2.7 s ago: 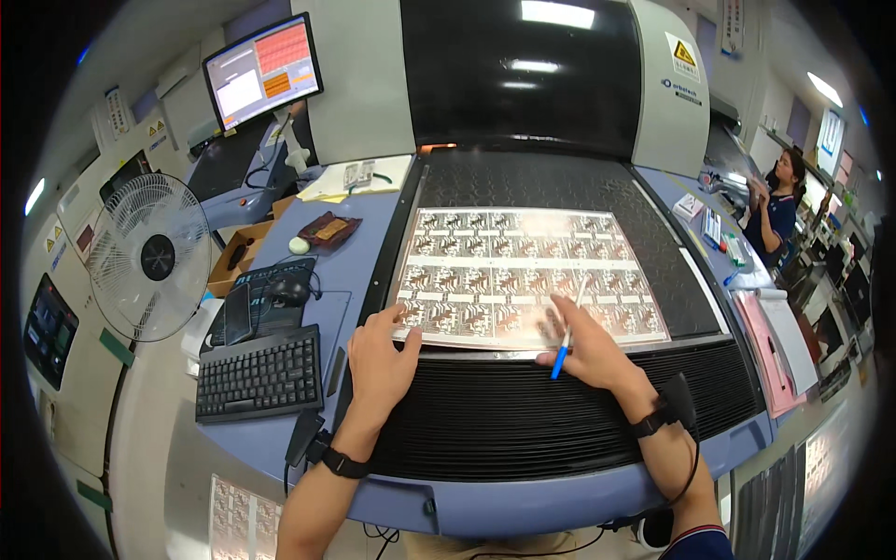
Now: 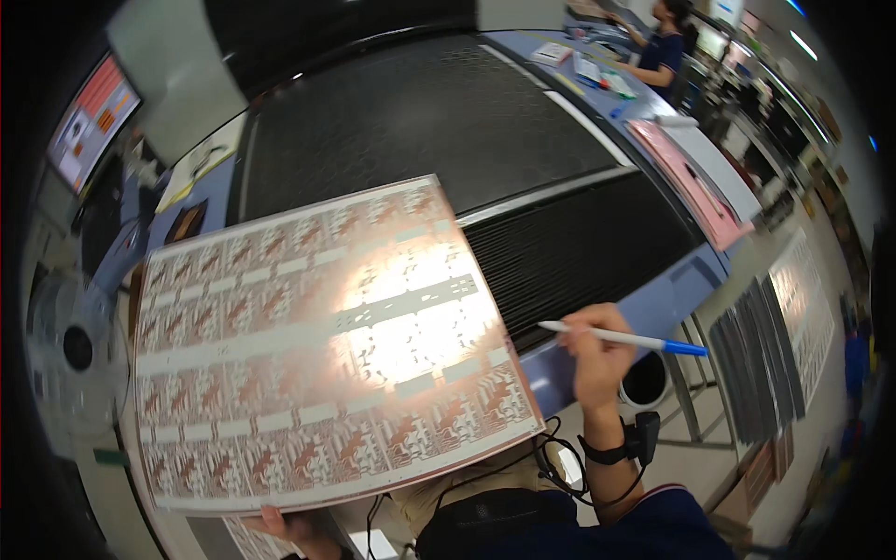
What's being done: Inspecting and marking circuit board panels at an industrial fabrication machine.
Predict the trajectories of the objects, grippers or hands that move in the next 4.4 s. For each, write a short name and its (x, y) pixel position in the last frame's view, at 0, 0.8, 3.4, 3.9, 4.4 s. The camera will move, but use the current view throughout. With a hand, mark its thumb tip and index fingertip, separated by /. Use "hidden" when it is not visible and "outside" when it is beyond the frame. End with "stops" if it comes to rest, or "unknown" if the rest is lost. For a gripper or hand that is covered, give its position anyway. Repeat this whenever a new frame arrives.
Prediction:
copper-patterned circuit board panel: (319, 343) outside hidden hidden hidden
white marker pen with blue cap: (623, 337) (645, 316) (763, 270) (744, 300) (771, 371)
left hand: (259, 505)/(223, 477) outside unknown
right hand: (569, 323)/(563, 326) (618, 297)/(605, 296) (760, 266)/(775, 281) (742, 299)/(765, 294) (787, 349)/(792, 335)

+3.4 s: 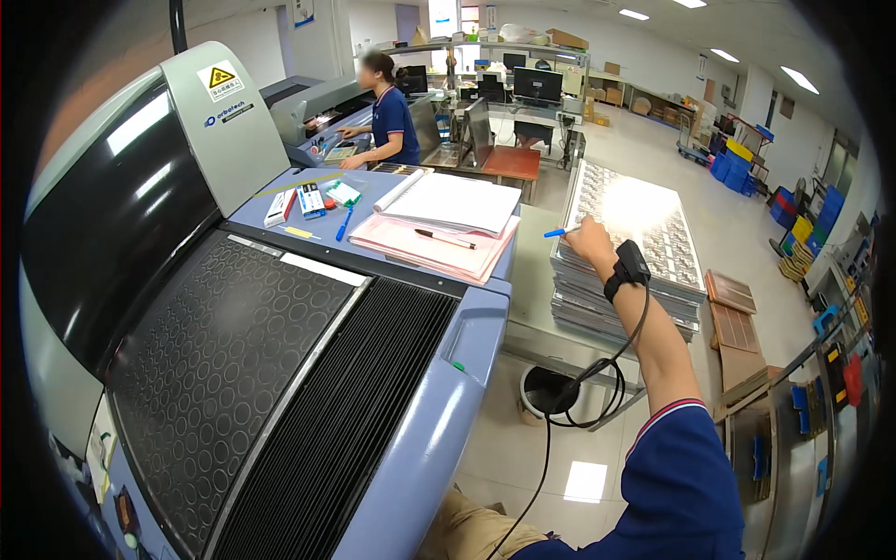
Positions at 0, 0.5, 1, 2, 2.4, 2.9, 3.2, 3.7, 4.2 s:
copper-patterned circuit board panel: (634, 224) (631, 226) (613, 218) (148, 390) hidden hidden hidden hidden hidden
white marker pen with blue cap: (564, 231) (562, 274) (632, 305) outside (352, 559) (370, 243) (361, 252) (291, 373) (239, 163)
right hand: (557, 231)/(584, 226) (557, 277)/(579, 250) (631, 275)/(626, 261) (284, 483)/(261, 412) (233, 522)/(197, 408) (346, 251)/(341, 243) (337, 256)/(330, 238) (224, 355)/(179, 372) (146, 191)/(125, 218)

